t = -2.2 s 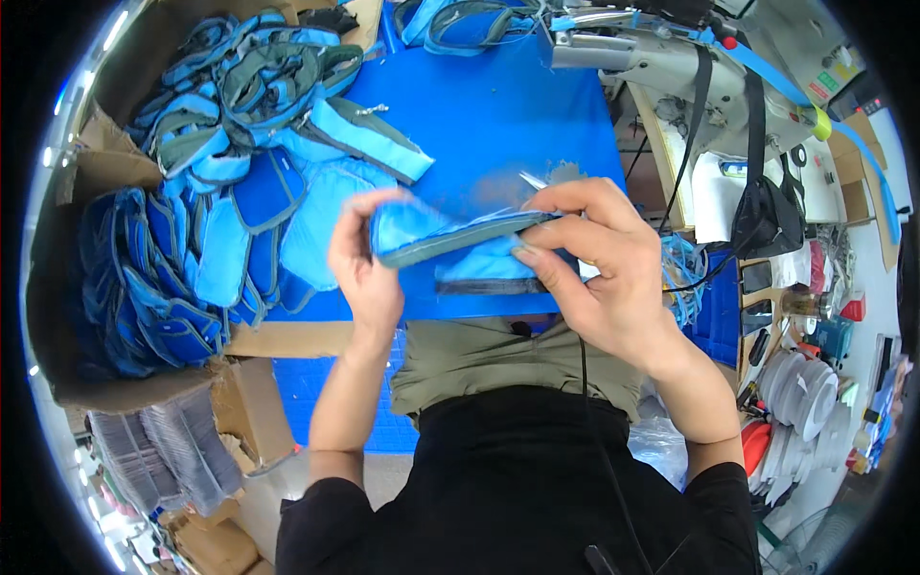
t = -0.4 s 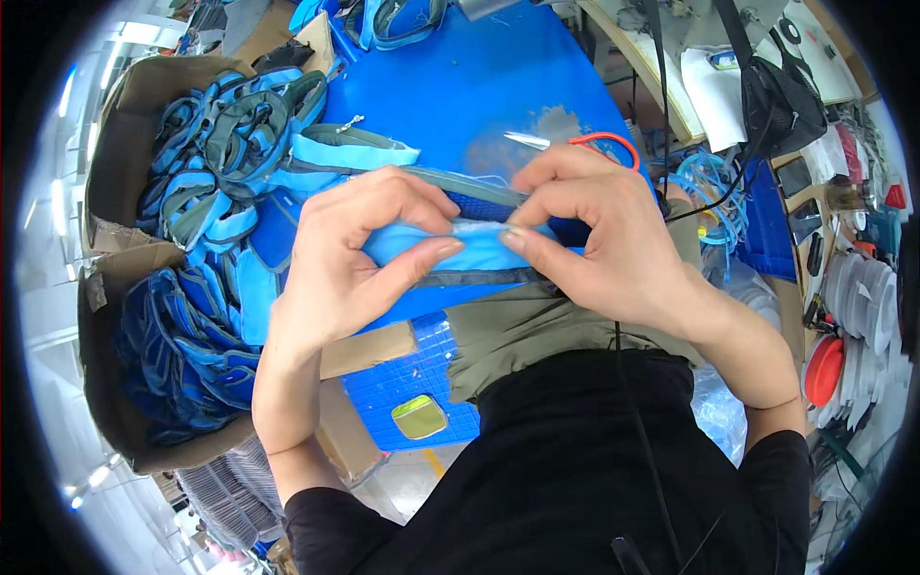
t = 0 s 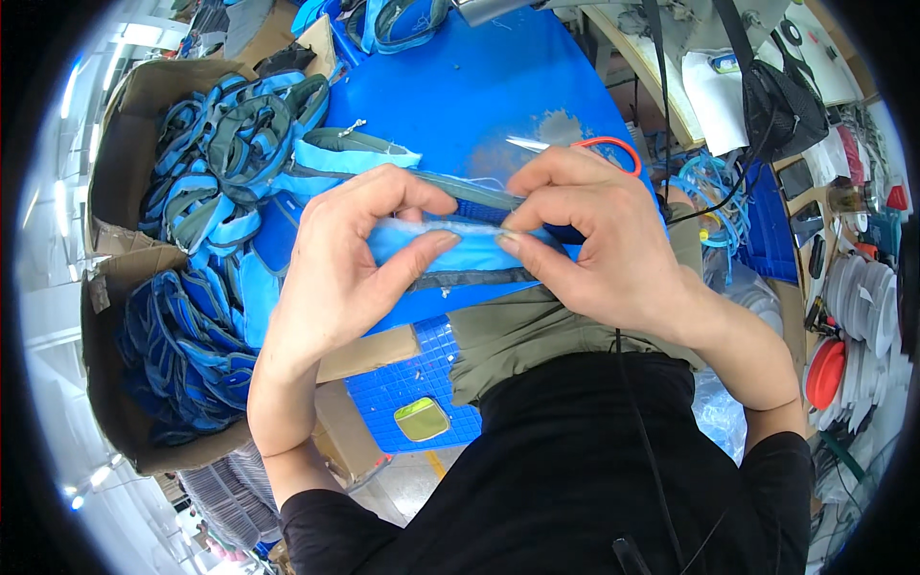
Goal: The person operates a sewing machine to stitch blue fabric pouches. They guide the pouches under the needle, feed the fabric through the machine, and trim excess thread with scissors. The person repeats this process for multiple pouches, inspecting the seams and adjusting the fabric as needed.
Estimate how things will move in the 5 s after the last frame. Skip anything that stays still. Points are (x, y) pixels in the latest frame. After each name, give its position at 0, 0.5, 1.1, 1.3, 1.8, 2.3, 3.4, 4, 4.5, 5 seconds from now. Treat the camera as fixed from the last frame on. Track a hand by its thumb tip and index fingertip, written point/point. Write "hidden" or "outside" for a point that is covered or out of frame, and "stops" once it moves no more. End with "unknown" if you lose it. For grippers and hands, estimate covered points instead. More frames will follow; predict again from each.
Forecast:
blue fabric pouch with gray zipper trim: (469, 237) (471, 239) (474, 230) (460, 215) (454, 190) (459, 199) (445, 208) (462, 300) (464, 340) (441, 130)
left hand: (446, 243)/(435, 225) (438, 246)/(423, 235) (456, 282)/(438, 296) (446, 275)/(430, 287) (437, 269)/(430, 283) (442, 271)/(430, 290) (434, 288)/(421, 317) (431, 303)/(405, 318) (443, 271)/(405, 262) (422, 65)/(406, 46)
right hand: (520, 242)/(529, 234) (519, 248)/(526, 238) (544, 274)/(540, 265) (534, 272)/(537, 261) (540, 250)/(546, 232) (540, 251)/(558, 238) (541, 251)/(564, 250) (539, 284)/(567, 277) (522, 312)/(497, 296) (493, 101)/(462, 102)

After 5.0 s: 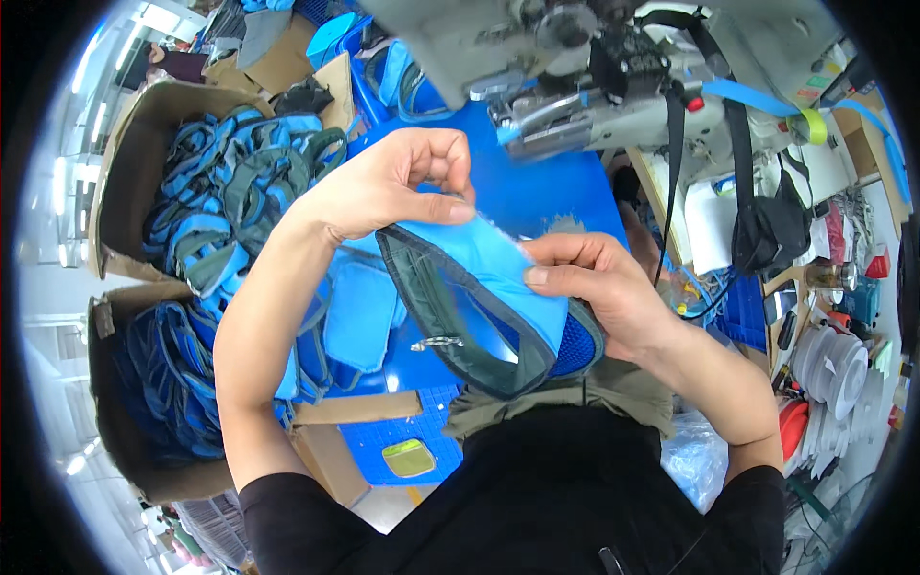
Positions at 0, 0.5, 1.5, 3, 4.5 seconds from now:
blue fabric pouch with gray zipper trim: (486, 295) (482, 224) (482, 202) (499, 170) (513, 216)
left hand: (473, 224)/(457, 194) (472, 134)/(486, 99) (455, 86)/(472, 60) (511, 151)/(496, 140) (520, 245)/(512, 237)
right hand: (532, 281)/(503, 263) (527, 196)/(498, 178) (524, 164)/(498, 153) (526, 160)/(513, 149) (569, 199)/(564, 183)

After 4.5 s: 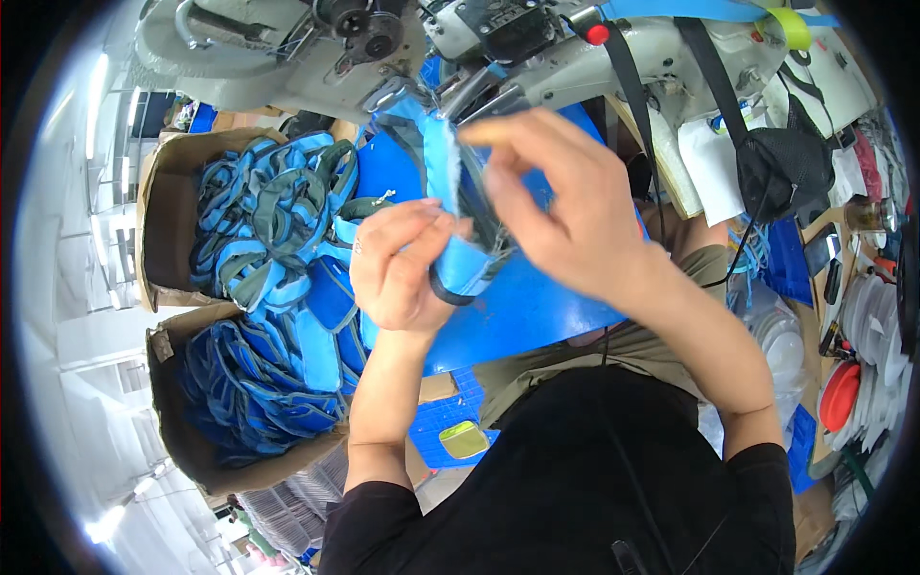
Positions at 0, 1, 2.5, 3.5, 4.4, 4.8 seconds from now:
blue fabric pouch with gray zipper trim: (454, 201) (454, 193) (455, 190) (449, 182) (452, 196) (459, 178)
left hand: (472, 227)/(450, 222) (508, 281)/(518, 272) (487, 254)/(487, 260) (497, 268)/(511, 255) (446, 186)/(438, 167) (477, 208)/(473, 174)
right hand: (494, 176)/(485, 161) (530, 200)/(479, 174) (496, 195)/(507, 226) (483, 193)/(503, 222) (471, 196)/(482, 171) (491, 203)/(492, 181)

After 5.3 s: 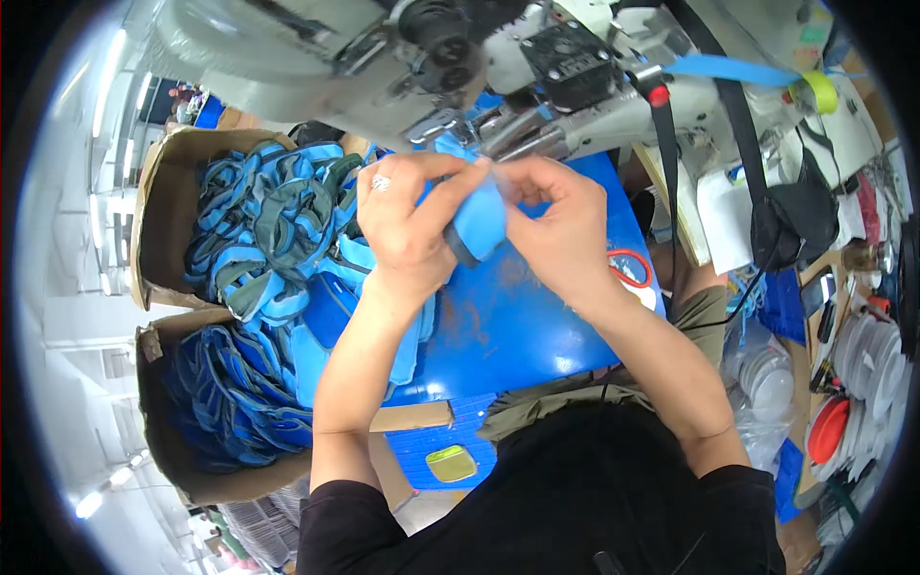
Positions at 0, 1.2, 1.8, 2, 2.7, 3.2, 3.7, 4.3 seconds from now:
blue fabric pouch with gray zipper trim: (477, 208) (479, 207) (480, 215) (483, 213) (473, 230) (465, 233) (486, 231) (455, 222)
left hand: (474, 201)/(481, 169) (475, 208)/(483, 185) (486, 229)/(496, 203) (483, 227)/(502, 198) (478, 224)/(479, 187) (484, 218)/(483, 184) (489, 240)/(494, 192) (478, 204)/(462, 175)
right hand: (491, 198)/(498, 179) (488, 199)/(495, 178) (494, 214)/(499, 188) (504, 212)/(504, 190) (501, 239)/(498, 207) (499, 233)/(494, 202) (505, 220)/(499, 193) (500, 213)/(496, 189)

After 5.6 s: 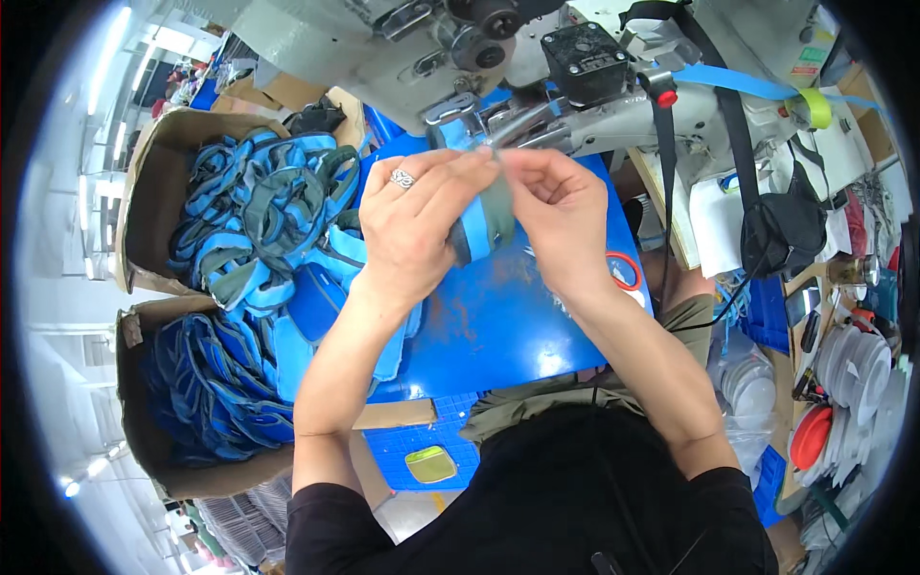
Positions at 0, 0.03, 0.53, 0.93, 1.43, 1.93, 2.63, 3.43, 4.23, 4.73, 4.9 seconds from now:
blue fabric pouch with gray zipper trim: (482, 204) (481, 203) (465, 201) (470, 198) (466, 197) (481, 208) (491, 225) (484, 222) (480, 199) (463, 182) (470, 184)
left hand: (469, 195)/(484, 166) (466, 194)/(482, 166) (453, 164)/(469, 157) (482, 180)/(473, 163) (485, 177)/(469, 151) (495, 166)/(466, 137) (504, 189)/(480, 155) (511, 219)/(510, 208) (495, 178)/(491, 173) (487, 192)/(486, 175) (496, 187)/(491, 175)
right hand: (498, 176)/(498, 159) (497, 175)/(498, 158) (491, 200)/(503, 179) (488, 204)/(501, 186) (491, 197)/(499, 180) (501, 201)/(500, 180) (522, 236)/(513, 211) (531, 265)/(529, 239) (518, 242)/(515, 221) (506, 214)/(507, 189) (508, 216)/(508, 194)

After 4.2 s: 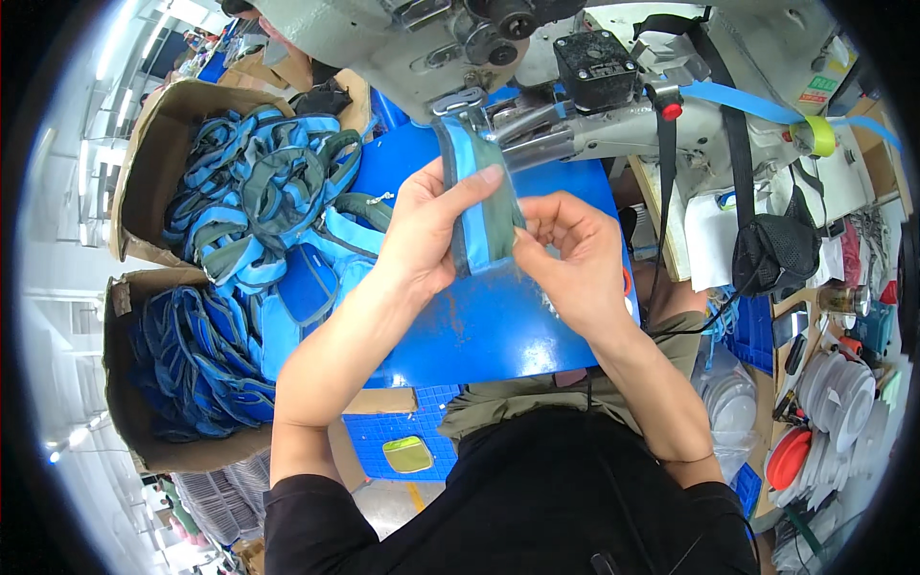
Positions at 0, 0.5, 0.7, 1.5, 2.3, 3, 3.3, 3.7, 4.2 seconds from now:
blue fabric pouch with gray zipper trim: (479, 191) (463, 173) (470, 176) (461, 159) (459, 162) (466, 170) (463, 173) (461, 173) (467, 167)
left hand: (495, 172)/(492, 167) (486, 185)/(486, 169) (496, 181)/(491, 168) (465, 156)/(474, 149) (479, 174)/(475, 148) (486, 172)/(476, 151) (454, 157)/(466, 149) (483, 176)/(479, 163) (496, 177)/(489, 162)
right hand: (512, 236)/(511, 216) (502, 208)/(506, 184) (505, 211)/(506, 189) (497, 186)/(506, 166) (492, 198)/(505, 177) (494, 184)/(501, 164) (495, 194)/(503, 167) (496, 199)/(503, 173) (502, 203)/(501, 179)

